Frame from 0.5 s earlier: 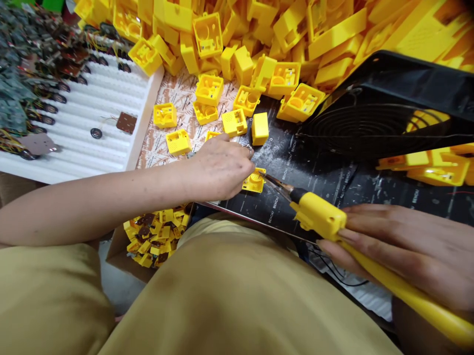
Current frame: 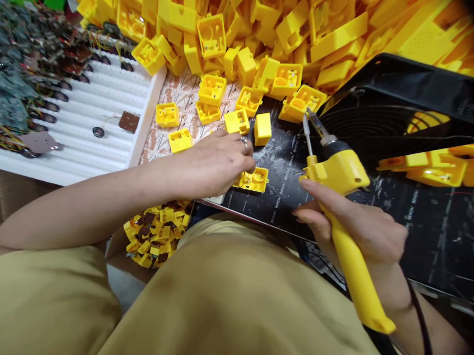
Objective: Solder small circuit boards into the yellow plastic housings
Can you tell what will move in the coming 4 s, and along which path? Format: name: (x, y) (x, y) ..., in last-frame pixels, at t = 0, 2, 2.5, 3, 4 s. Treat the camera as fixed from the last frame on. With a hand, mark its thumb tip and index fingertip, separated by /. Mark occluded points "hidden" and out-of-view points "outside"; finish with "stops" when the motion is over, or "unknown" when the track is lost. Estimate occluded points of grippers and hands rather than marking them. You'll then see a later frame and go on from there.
yellow soldering gun: (341, 192) (337, 214) (345, 202) (368, 198) (308, 164)
green wired circuit board: hidden (197, 156) (200, 172) (203, 188) (203, 188)
left hand: (236, 169)/(240, 174) (245, 177)/(236, 181) (249, 167)/(243, 164) (243, 159)/(220, 151) (216, 168)/(221, 162)
right hand: (301, 215)/(306, 185) (334, 234)/(344, 228) (336, 230)/(354, 198) (329, 222)/(388, 186) (259, 197)/(253, 192)

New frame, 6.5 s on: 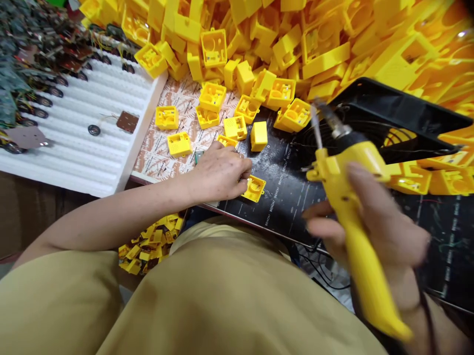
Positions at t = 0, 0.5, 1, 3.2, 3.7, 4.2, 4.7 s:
yellow soldering gun: (348, 187) (287, 118) (283, 134) hidden (280, 190) (309, 183) hidden
yellow plastic housing: (258, 136) (260, 140) (267, 162) (267, 158) stops
yellow plastic housing: (227, 143) (226, 150) (240, 152) (242, 161) stops
left hand: (243, 179)/(240, 179) (221, 147)/(218, 137) (230, 145)/(225, 138) (224, 160)/(224, 163) (227, 161)/(224, 163) (224, 159)/(224, 163) (229, 152)/(230, 156)
right hand: (311, 219)/(360, 176) (260, 152)/(259, 141) (259, 166)/(263, 149) unknown

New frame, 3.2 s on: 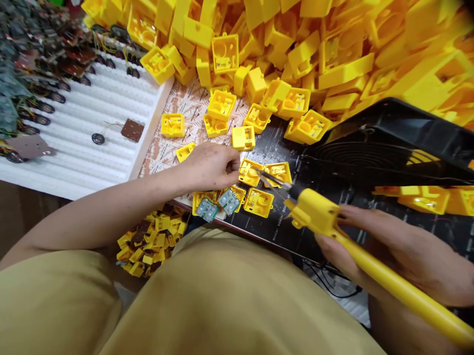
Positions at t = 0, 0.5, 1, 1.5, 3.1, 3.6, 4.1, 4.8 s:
yellow soldering gun: hidden (294, 212) (325, 205) hidden (298, 200) (340, 166) (311, 147) (317, 146)
yellow plastic housing: (278, 175) (278, 175) (278, 175) (278, 175) (278, 175) (278, 175) (282, 176) (256, 182)
yellow plastic housing: (186, 152) (186, 152) (186, 152) (186, 152) (186, 152) (186, 152) (187, 145) (189, 133)
left hand: (232, 172)/(232, 173) (235, 172)/(231, 173) (232, 170)/(231, 173) (237, 163)/(238, 166) (238, 165)/(239, 167) (238, 165)/(238, 166) (236, 149)/(234, 145) (180, 110)/(192, 112)

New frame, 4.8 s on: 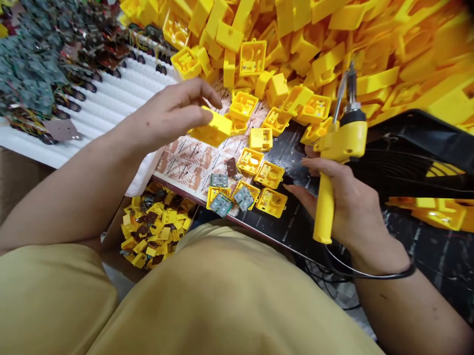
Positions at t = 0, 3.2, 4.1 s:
yellow soldering gun: (339, 148) (275, 164) (329, 161)
yellow plastic housing: (250, 162) (246, 179) (248, 174)
brown wired circuit board: hidden (150, 129) (273, 184)
left hand: (210, 105)/(217, 108) (145, 127)/(148, 116) (246, 180)/(257, 176)
right hand: (285, 186)/(295, 161) (249, 196)/(249, 176) (268, 191)/(278, 184)

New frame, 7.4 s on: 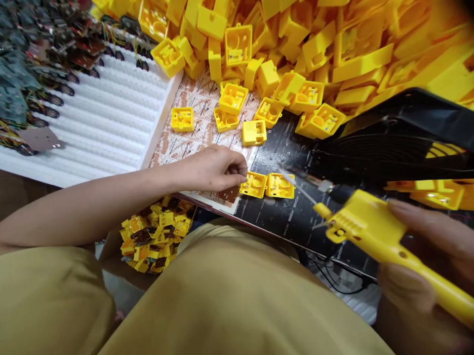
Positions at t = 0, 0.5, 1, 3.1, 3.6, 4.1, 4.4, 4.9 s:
yellow soldering gun: (316, 212) (317, 231) (310, 231) hidden hidden (297, 172) (296, 175) (303, 171)
yellow plastic housing: (281, 185) (281, 185) (281, 185) (281, 185) (276, 186) (271, 186) stops
bunch of wired circuit boards: hidden hidden hidden hidden hidden outside outside (223, 84)
left hand: (240, 180)/(242, 184) (236, 185)/(236, 189) (238, 183)/(233, 186) (256, 192)/(263, 165) (105, 165)/(76, 122) outside (15, 61)/outside (242, 88)/(235, 87)

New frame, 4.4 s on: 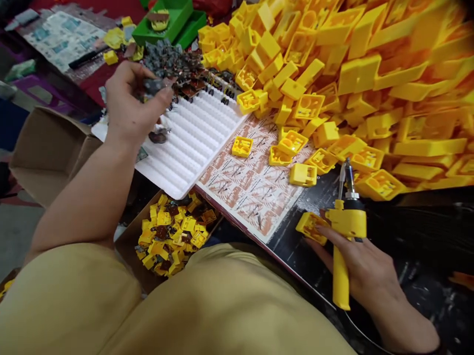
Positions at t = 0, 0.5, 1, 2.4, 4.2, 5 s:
yellow soldering gun: (345, 225) (355, 224) (362, 235) hidden (407, 301) (457, 306)
bunch of wired circuit boards: (156, 89) (306, 134) (287, 166) stops
left hand: (170, 89)/(159, 80) (318, 139)/(309, 136) (270, 187)/(277, 173) (298, 223)/(293, 225) (302, 216)/(298, 217) (305, 216)/(298, 217)
right hand: (315, 237)/(316, 225) (313, 238)/(321, 225) (315, 253)/(326, 237) unknown

